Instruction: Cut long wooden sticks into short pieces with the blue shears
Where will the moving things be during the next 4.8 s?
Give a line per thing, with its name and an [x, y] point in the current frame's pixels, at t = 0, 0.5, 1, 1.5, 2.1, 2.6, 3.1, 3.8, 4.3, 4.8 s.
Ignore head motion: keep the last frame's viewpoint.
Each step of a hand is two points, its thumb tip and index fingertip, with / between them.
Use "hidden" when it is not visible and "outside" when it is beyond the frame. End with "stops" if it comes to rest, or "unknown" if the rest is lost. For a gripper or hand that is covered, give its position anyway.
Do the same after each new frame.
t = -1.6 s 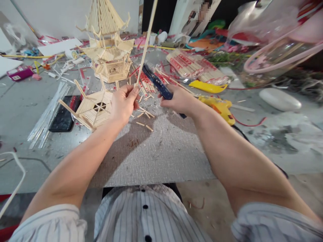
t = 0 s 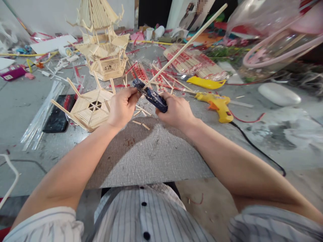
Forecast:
blue shears: [152, 97] [152, 98] [155, 111] [153, 110] [152, 110] [165, 104] stops
long wooden stick: [186, 46] [172, 52] [151, 85] [146, 89] [136, 73] stops
medium-length wooden stick: hidden [126, 88] [126, 88] [126, 88] [126, 88] [126, 88] [126, 88] hidden hidden [141, 78]
left hand: [139, 94]/[141, 98] [139, 95]/[141, 99] [139, 106]/[136, 113] [136, 107]/[135, 110] [136, 108]/[135, 112] [137, 107]/[135, 108] [135, 105]/[136, 107] [132, 95]/[131, 93] [129, 90]/[129, 85] [132, 92]/[133, 88]
right hand: [158, 111]/[157, 100] [156, 110]/[158, 108] [153, 120]/[161, 124] [149, 119]/[160, 124] [151, 119]/[158, 122] [158, 106]/[160, 115] [162, 105]/[162, 115] stops

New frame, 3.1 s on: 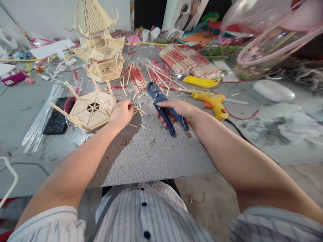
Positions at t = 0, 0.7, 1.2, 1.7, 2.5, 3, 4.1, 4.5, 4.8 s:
blue shears: [162, 104] [162, 104] [161, 103] [162, 103] [162, 103] [162, 103] [180, 89] [180, 92] [175, 91]
medium-length wooden stick: [123, 89] hidden hidden [137, 80] [145, 102] [145, 101] [160, 93] [159, 97] [158, 94]
left hand: [132, 105]/[133, 108] [129, 96]/[128, 94] [126, 92]/[126, 87] [129, 93]/[129, 89] [136, 106]/[134, 108] [136, 104]/[134, 106] [156, 113]/[152, 116] stops
right hand: [158, 105]/[158, 115] [156, 105]/[158, 115] [157, 105]/[158, 115] [157, 105]/[158, 114] [157, 105]/[158, 115] [157, 105]/[158, 114] [154, 108]/[159, 108] [152, 108]/[159, 108] [152, 111]/[158, 108]

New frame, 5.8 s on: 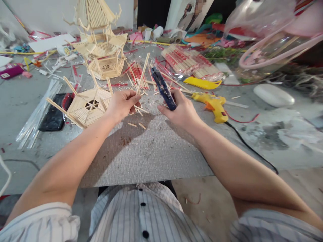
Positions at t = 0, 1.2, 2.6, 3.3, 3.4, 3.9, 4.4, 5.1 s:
blue shears: [164, 89] [154, 103] hidden [152, 109] [152, 109] [155, 113] stops
medium-length wooden stick: [143, 74] [156, 84] [142, 96] [142, 95] [142, 95] [144, 96] stops
left hand: [140, 97]/[139, 102] [141, 104]/[137, 110] [138, 106]/[135, 111] stops
right hand: [159, 108]/[163, 97] [160, 114]/[161, 101] unknown

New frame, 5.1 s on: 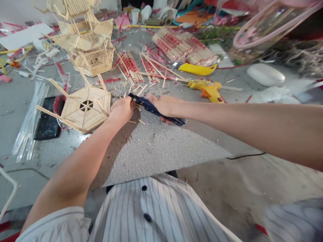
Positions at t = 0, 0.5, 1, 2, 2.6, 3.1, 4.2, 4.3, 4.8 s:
blue shears: [152, 108] [152, 104] [149, 102] [166, 84] [167, 89] [164, 93] [175, 84] [174, 84] [169, 88]
medium-length wooden stick: [142, 91] [141, 108] stops
short wooden stick piece: hidden hidden hidden [133, 95] [141, 100] [141, 109] hidden hidden hidden
left hand: [134, 103]/[132, 106] [133, 102]/[130, 107] [129, 96]/[132, 100] [135, 100]/[134, 103] [138, 100]/[138, 103] [139, 101]/[139, 103] [134, 101]/[132, 103] [135, 105]/[134, 106] [135, 106]/[135, 108]
right hand: [145, 95]/[156, 117] [149, 92]/[154, 113] [151, 96]/[157, 111] [167, 91]/[152, 100] [166, 94]/[151, 102] [164, 98]/[154, 101] [173, 94]/[161, 93] [172, 95]/[159, 93] [168, 101]/[155, 101]

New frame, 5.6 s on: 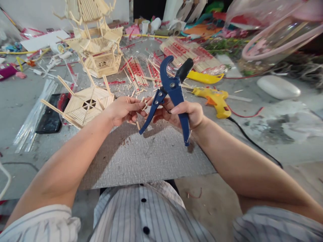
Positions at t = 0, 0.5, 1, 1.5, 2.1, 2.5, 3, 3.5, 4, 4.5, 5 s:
blue shears: [170, 92] [168, 92] [173, 90] [175, 112] [166, 119] stops
medium-length wooden stick: [149, 101] [150, 100] [147, 90] [140, 91] [139, 106] [140, 107] stops
short wooden stick piece: [145, 107] [144, 102] [143, 98] [134, 95] hidden hidden hidden hidden hidden hidden hidden
left hand: [145, 104]/[144, 110] [148, 106]/[144, 112] [143, 103]/[141, 108] [135, 98]/[134, 103] [142, 108]/[139, 114] [142, 110]/[138, 116] [141, 110]/[139, 113] [137, 112]/[139, 112] [142, 110]/[139, 113] [141, 109]/[136, 118] [141, 113]/[143, 116]
right hand: [173, 112]/[158, 105] [171, 112]/[158, 106] [172, 109]/[162, 104] [161, 114]/[166, 119] [153, 122]/[159, 127] [152, 122]/[157, 127] [154, 123]/[159, 127] [159, 128]/[166, 129] [159, 129]/[164, 129] stops

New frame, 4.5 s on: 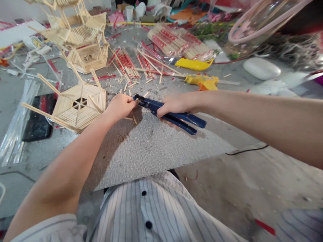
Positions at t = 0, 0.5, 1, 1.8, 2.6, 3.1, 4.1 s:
blue shears: [164, 111] [163, 111] [164, 111] [164, 112] [164, 112] [160, 112] [148, 99]
left hand: [136, 103]/[132, 113] [136, 107]/[139, 110] [138, 108]/[137, 111] [137, 107]/[139, 111] [132, 98]/[129, 94] [134, 103]/[132, 105] [127, 93]/[127, 98]
right hand: [156, 120]/[161, 119] [155, 119]/[161, 119] [156, 118]/[162, 120] [156, 119]/[163, 122] [154, 118]/[163, 121] [149, 121]/[160, 121] [139, 107]/[156, 113]

